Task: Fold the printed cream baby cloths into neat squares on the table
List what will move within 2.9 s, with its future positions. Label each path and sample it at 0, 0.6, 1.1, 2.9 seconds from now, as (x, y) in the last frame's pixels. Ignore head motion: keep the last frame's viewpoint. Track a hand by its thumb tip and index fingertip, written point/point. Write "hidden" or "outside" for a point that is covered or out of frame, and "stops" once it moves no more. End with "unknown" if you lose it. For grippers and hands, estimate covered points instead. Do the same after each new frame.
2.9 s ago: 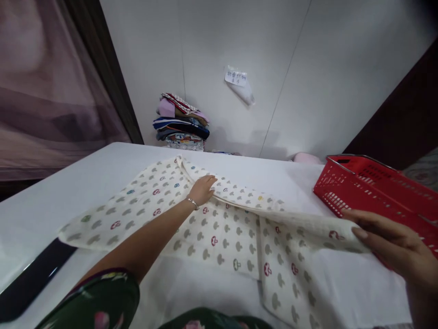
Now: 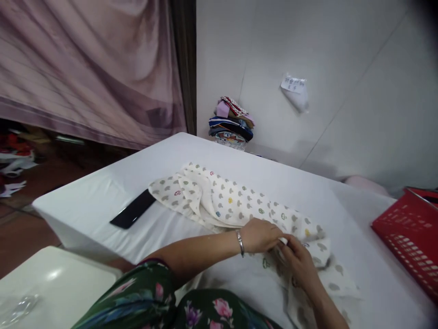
left hand: (279, 242)/(278, 238) (200, 195)/(195, 190) (195, 198)/(192, 195) (214, 186)/(209, 184)
right hand: (280, 243)/(275, 237) (273, 263)/(267, 251) (277, 264)/(273, 253) (277, 264)/(273, 252)

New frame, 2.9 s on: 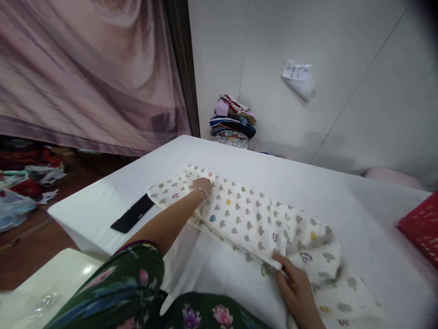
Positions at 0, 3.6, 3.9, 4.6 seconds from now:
cream mushroom-print baby cloth: (248, 218) (242, 210) (246, 213) (236, 218)
left hand: (212, 187)/(208, 185) (203, 146)/(194, 150) unknown

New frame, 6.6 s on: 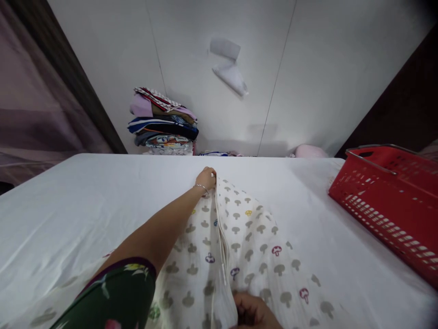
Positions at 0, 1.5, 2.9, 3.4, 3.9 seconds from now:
cream mushroom-print baby cloth: (222, 251) (221, 248) hidden (208, 245) (189, 60)
left hand: (214, 177)/(216, 176) (209, 171)/(213, 165) unknown

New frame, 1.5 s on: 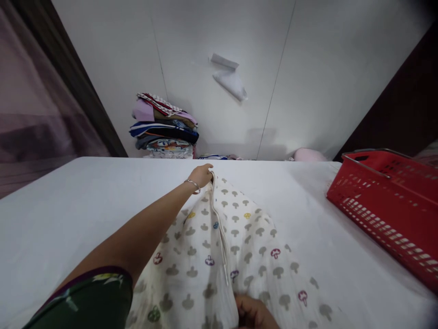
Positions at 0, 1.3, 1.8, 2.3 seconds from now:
cream mushroom-print baby cloth: (220, 251) hidden (208, 247) (194, 75)

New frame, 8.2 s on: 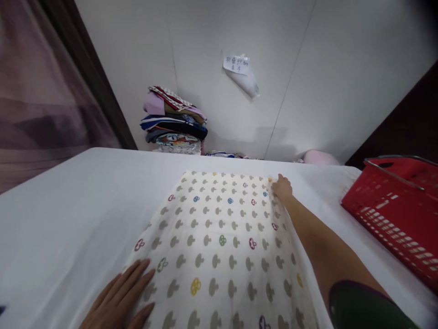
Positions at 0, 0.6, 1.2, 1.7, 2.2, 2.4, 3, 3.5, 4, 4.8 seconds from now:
cream mushroom-print baby cloth: (220, 236) (218, 242) (218, 242) (218, 242) (218, 242) (218, 242) (219, 242) (219, 245) (214, 295) (222, 220)
left hand: (140, 312)/(152, 274) (208, 185)/(203, 175) (200, 180)/(194, 173) (174, 227)/(175, 211) outside outside outside outside outside (183, 190)/(177, 192)
right hand: (274, 183)/(276, 175) (250, 185)/(254, 179) (260, 191)/(263, 185) (272, 241)/(274, 224) outside outside outside outside outside (276, 200)/(275, 196)

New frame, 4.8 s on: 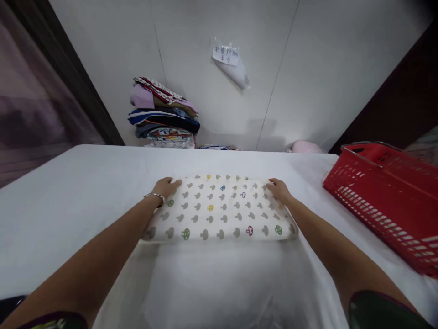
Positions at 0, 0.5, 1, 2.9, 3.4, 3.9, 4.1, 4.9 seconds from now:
cream mushroom-print baby cloth: (220, 207) (220, 203) (219, 202) (198, 242) (197, 236) (196, 236) (192, 236) (195, 240)
left hand: (182, 181)/(176, 184) (179, 178)/(175, 179) (193, 200)/(188, 187) (138, 258)/(130, 236) (150, 274)/(162, 256) (161, 255)/(163, 239) (228, 249)/(224, 225) (279, 283)/(276, 253)
right hand: (268, 185)/(267, 182) (266, 178)/(265, 175) (252, 197)/(254, 184) (277, 234)/(272, 232) (269, 206)/(267, 203) (270, 203)/(269, 199) (266, 203)/(266, 197) (270, 207)/(266, 203)

